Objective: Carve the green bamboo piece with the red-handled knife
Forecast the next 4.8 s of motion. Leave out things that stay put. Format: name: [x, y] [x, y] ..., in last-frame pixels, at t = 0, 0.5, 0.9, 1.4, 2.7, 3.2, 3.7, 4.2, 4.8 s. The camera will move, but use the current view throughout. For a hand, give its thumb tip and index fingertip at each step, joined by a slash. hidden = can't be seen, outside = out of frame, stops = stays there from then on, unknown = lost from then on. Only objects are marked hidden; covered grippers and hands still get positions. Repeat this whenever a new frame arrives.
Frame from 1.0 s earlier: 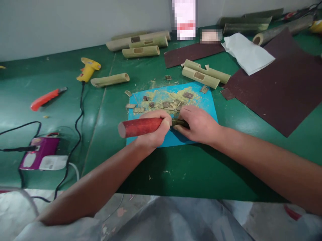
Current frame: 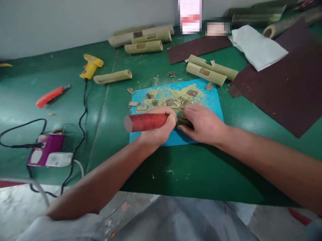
red-handled carving knife: [151, 122] [153, 122] [152, 121] [154, 121] [141, 112] [140, 110] [143, 111] [141, 109] [145, 112]
left hand: [173, 116]/[174, 124] [174, 116]/[175, 124] [173, 116]/[174, 124] [175, 117]/[174, 124] [170, 109]/[166, 120] [171, 108]/[165, 119] [172, 111]/[167, 121] [173, 111]/[168, 120] [172, 115]/[170, 122]

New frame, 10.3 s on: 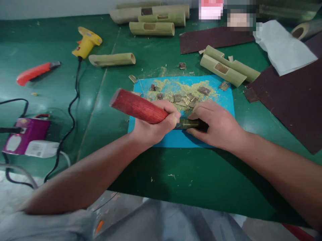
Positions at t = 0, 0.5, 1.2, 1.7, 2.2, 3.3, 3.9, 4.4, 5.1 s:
red-handled carving knife: [145, 110] [146, 109] [143, 104] [144, 103] [139, 113] [147, 114] [157, 111] [160, 118] [169, 101]
dark green bamboo piece: [185, 124] [185, 124] [184, 124] [183, 123] [183, 120] [182, 119] [188, 119] stops
left hand: [179, 114]/[176, 124] [180, 113]/[177, 122] [182, 103]/[174, 115] [178, 105]/[176, 103] [165, 105]/[177, 95] [174, 109]/[170, 88] [183, 112]/[183, 112] [186, 108]/[183, 112] [188, 103]/[184, 112]
right hand: [189, 127]/[193, 126] [190, 127]/[193, 126] [190, 126]/[193, 125] [190, 127]/[192, 123] [193, 121]/[193, 119] [192, 122]/[191, 118] [191, 121]/[192, 120] [189, 121]/[193, 121] [188, 121]/[190, 117]

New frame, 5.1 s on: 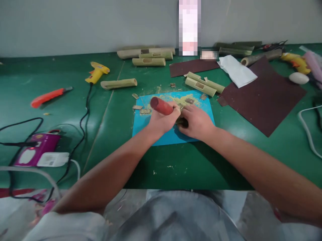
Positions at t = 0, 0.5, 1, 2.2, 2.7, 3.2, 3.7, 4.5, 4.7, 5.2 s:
red-handled carving knife: [165, 108] [160, 107] [157, 107] [160, 106] [157, 109] [162, 113] [157, 110] [153, 114] [152, 116] [152, 116]

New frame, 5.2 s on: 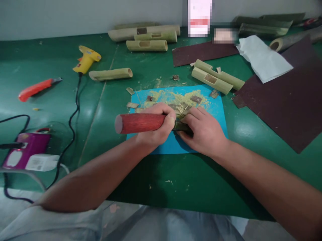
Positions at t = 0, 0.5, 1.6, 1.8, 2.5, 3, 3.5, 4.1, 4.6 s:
red-handled carving knife: [146, 123] [148, 124] [150, 104] [145, 108] [151, 113] [150, 116] [156, 116] [152, 111] [162, 105]
left hand: [173, 114]/[174, 121] [174, 116]/[174, 120] [177, 113]/[169, 125] [177, 107]/[170, 122] [177, 108]/[172, 119] [176, 110]/[174, 121] [179, 113]/[174, 124] [177, 114]/[172, 123] [179, 119]/[172, 126]

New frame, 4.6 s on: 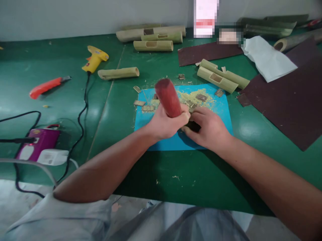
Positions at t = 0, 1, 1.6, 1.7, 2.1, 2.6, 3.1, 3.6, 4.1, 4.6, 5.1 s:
red-handled carving knife: [171, 102] [166, 110] [165, 106] [166, 108] [167, 107] [163, 106] [155, 101] [161, 106] [158, 106] [158, 113] [156, 109]
left hand: [186, 116]/[179, 122] [188, 111]/[181, 119] [186, 108]/[181, 118] [186, 109]/[180, 118] [184, 114]/[178, 121] [184, 109]/[179, 118] [182, 110]/[179, 119] [182, 109]/[179, 115] [182, 107]/[179, 113] [187, 108]/[178, 116] [182, 107]/[178, 114]

